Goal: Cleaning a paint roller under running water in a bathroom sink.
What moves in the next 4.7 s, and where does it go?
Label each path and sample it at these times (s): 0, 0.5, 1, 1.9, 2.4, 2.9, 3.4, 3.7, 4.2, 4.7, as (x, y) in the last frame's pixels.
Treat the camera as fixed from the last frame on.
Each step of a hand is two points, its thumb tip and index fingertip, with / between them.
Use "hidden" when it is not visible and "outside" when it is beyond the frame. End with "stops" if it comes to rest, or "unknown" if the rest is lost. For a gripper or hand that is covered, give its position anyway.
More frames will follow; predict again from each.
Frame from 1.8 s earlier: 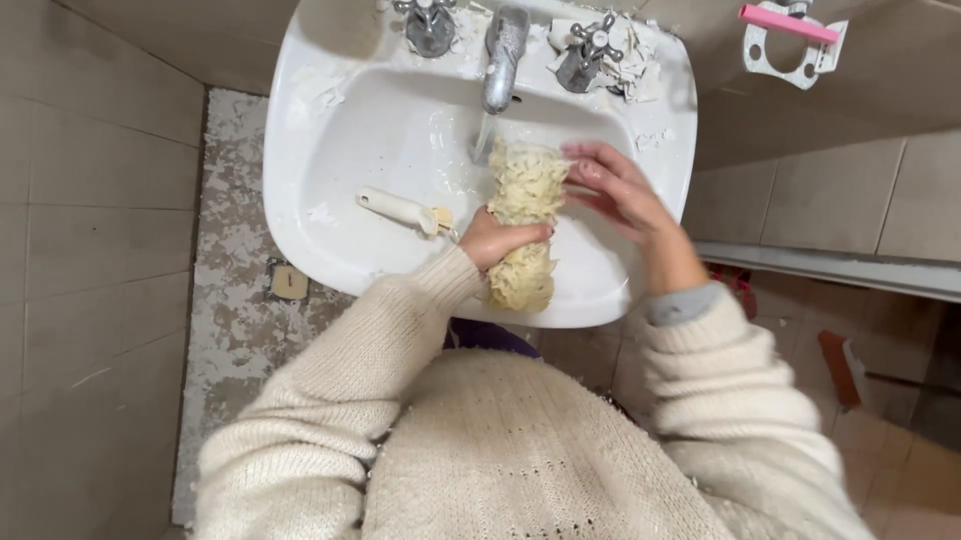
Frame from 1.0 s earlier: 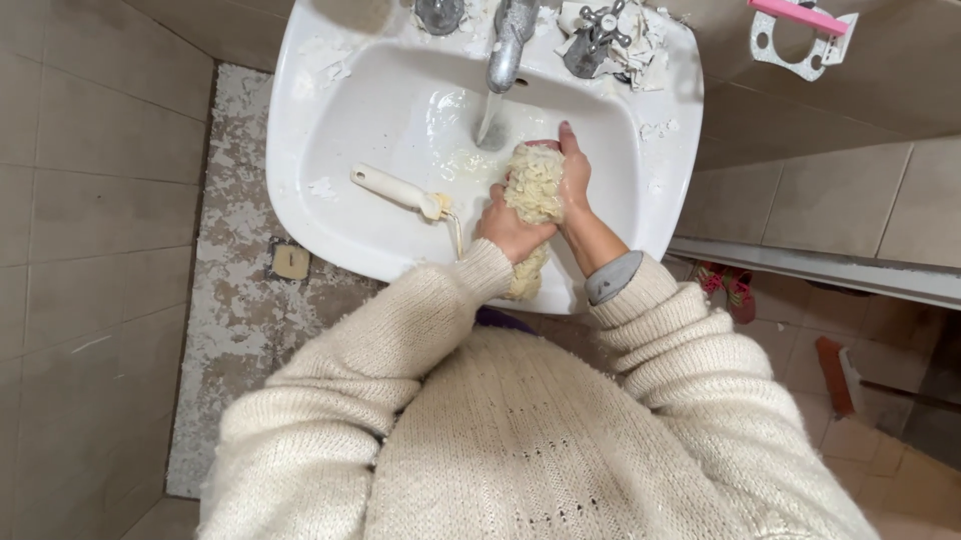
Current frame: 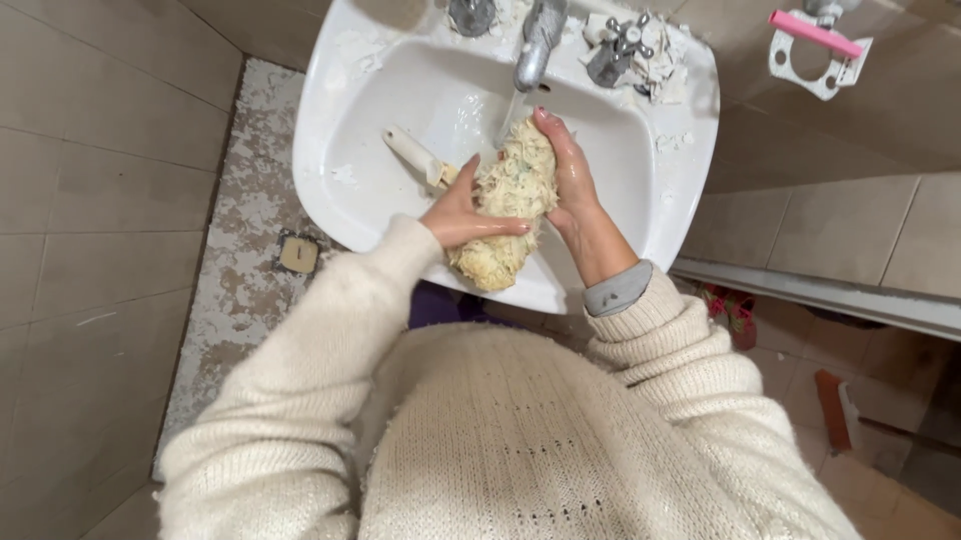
fluffy cream paint roller with white handle: (509, 204) (512, 185) (541, 198) (579, 169) (537, 169) (480, 136) (501, 129) (536, 112) (497, 109) (497, 113)
left hand: (526, 230)/(474, 158) (533, 218)/(525, 169) (531, 236)/(516, 200) (558, 238)/(564, 154) (529, 240)/(540, 183) (504, 203)/(461, 140) (510, 215)/(454, 149) (489, 217)/(471, 114) (504, 207)/(512, 149) (522, 215)/(456, 128)
right hand: (541, 111)/(521, 125) (545, 86)/(512, 106) (575, 155)/(563, 157) (636, 103)/(589, 92) (579, 92)/(524, 82) (508, 59)/(471, 77) (464, 111)/(492, 95) (531, 83)/(515, 72) (497, 75)/(462, 64) (499, 91)/(481, 96)

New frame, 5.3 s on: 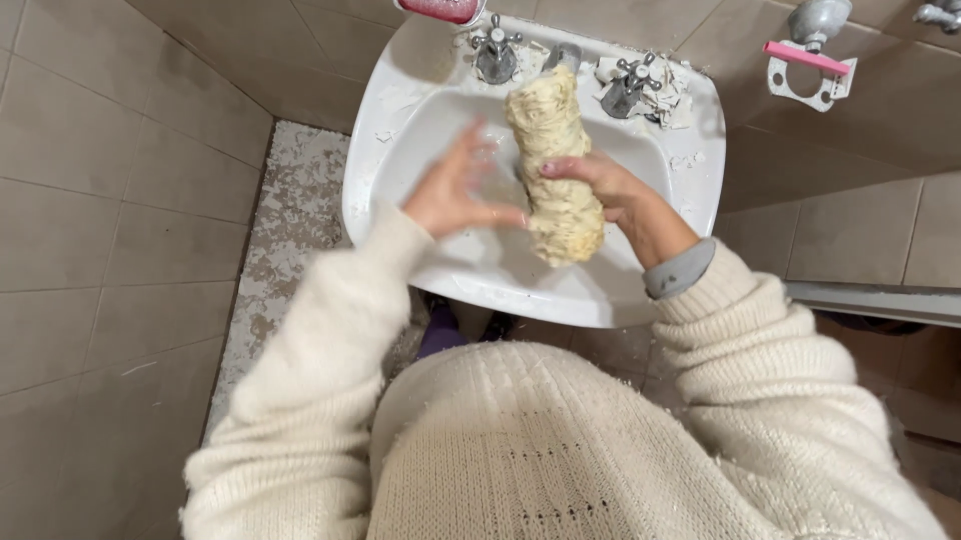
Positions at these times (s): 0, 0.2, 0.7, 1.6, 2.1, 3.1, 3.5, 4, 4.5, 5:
fluffy cream paint roller with white handle: (556, 165) (563, 196) (542, 199) (530, 199) (522, 183) (536, 171) (524, 164) (530, 147) (544, 176) (528, 171)
left hand: (522, 226)/(481, 117) (536, 170)/(539, 98) (545, 152)/(535, 121) (524, 192)/(531, 103) (536, 140)/(529, 124) (533, 136)/(552, 93) (533, 116)/(526, 100) (549, 109)/(507, 85) (514, 152)/(482, 116) (525, 122)/(512, 105)
right hand: (547, 170)/(530, 151) (567, 207)/(526, 202) (527, 216)/(520, 194) (534, 231)/(500, 194) (512, 219)/(501, 190) (560, 234)/(516, 193) (521, 223)/(522, 158) (505, 202)/(562, 157) (538, 225)/(528, 191) (534, 203)/(517, 181)

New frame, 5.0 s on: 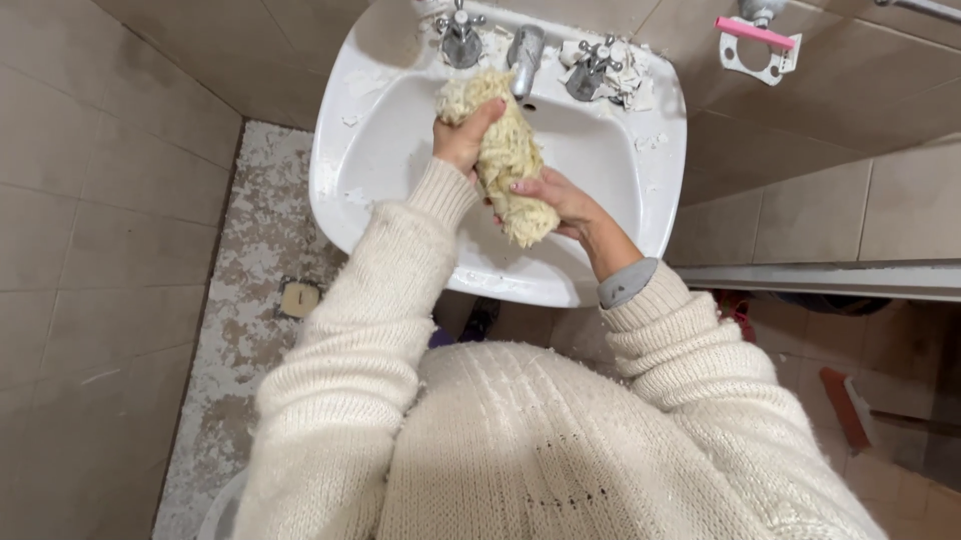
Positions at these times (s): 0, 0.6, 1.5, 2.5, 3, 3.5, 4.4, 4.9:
fluffy cream paint roller with white handle: (505, 156) (483, 146) (481, 162) (518, 188) (475, 182) (433, 170) (342, 135) (408, 90)
left hand: (499, 106)/(486, 92) (481, 106)/(426, 111) (484, 130)/(465, 116) (560, 217)/(510, 123) (466, 180)/(415, 90) (438, 209)/(395, 120) (293, 139)/(323, 108) (342, 124)/(377, 108)
right hand: (512, 185)/(494, 167) (493, 206)/(530, 139) (526, 227)/(528, 133) (621, 185)/(602, 140) (523, 145)/(479, 149) (487, 117)/(451, 138) (398, 244)/(431, 171) (419, 158)/(466, 43)

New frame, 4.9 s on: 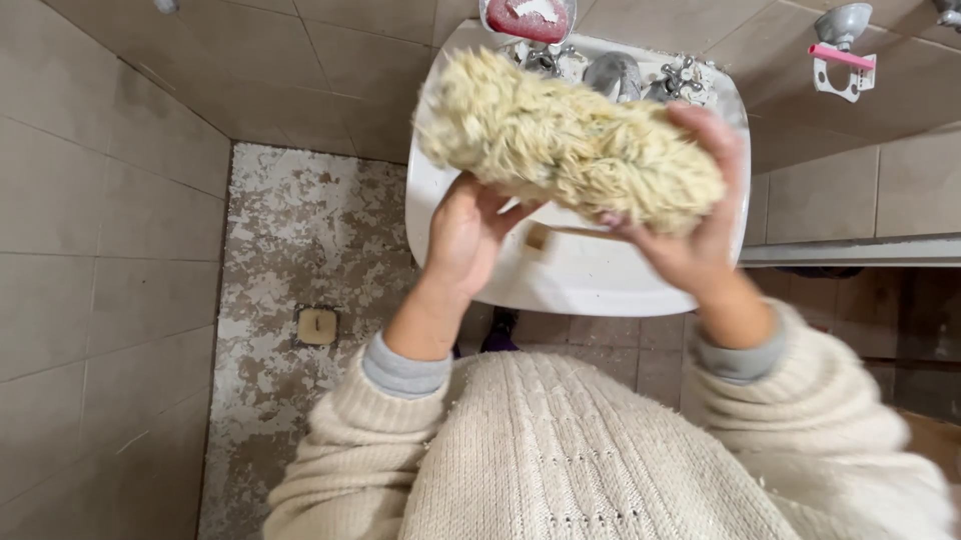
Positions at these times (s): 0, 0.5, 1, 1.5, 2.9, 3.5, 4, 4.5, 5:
fluffy cream paint roller with white handle: (571, 144) (598, 210) (485, 158) (466, 318) (542, 322) (513, 348) (491, 403) (458, 407) (440, 381)
left hand: (473, 172)/(497, 150) (590, 262)/(576, 128) (508, 192)/(468, 115) (375, 279)/(419, 259) (402, 427)/(473, 391) (429, 422)/(450, 410) (489, 385)/(469, 384) (449, 361)/(400, 349) (464, 394)/(424, 386)
right hand: (606, 221)/(686, 115) (600, 246)/(593, 163) (595, 201)/(606, 172) (557, 245)/(544, 229) (593, 296)/(588, 285) (581, 320)/(586, 309) (560, 375)/(562, 364) (533, 376)/(534, 365) (511, 365)/(516, 355)

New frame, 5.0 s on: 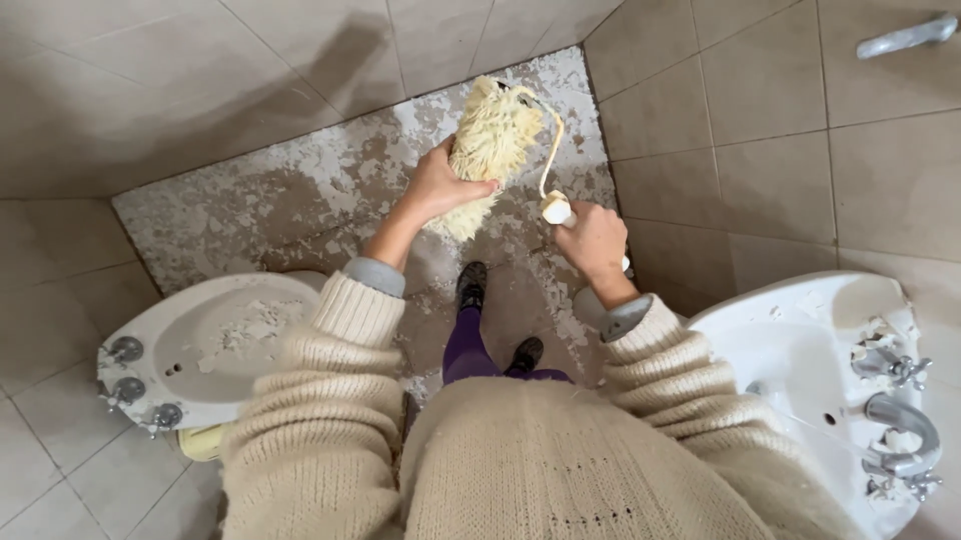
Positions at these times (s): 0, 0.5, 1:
fluffy cream paint roller with white handle: (486, 154) (484, 166) (518, 215)
left hand: (494, 188)/(470, 141) (486, 200)/(483, 150) (502, 251)/(517, 205)
right hand: (553, 217)/(564, 215) (547, 236)/(559, 230) (529, 254)/(547, 232)

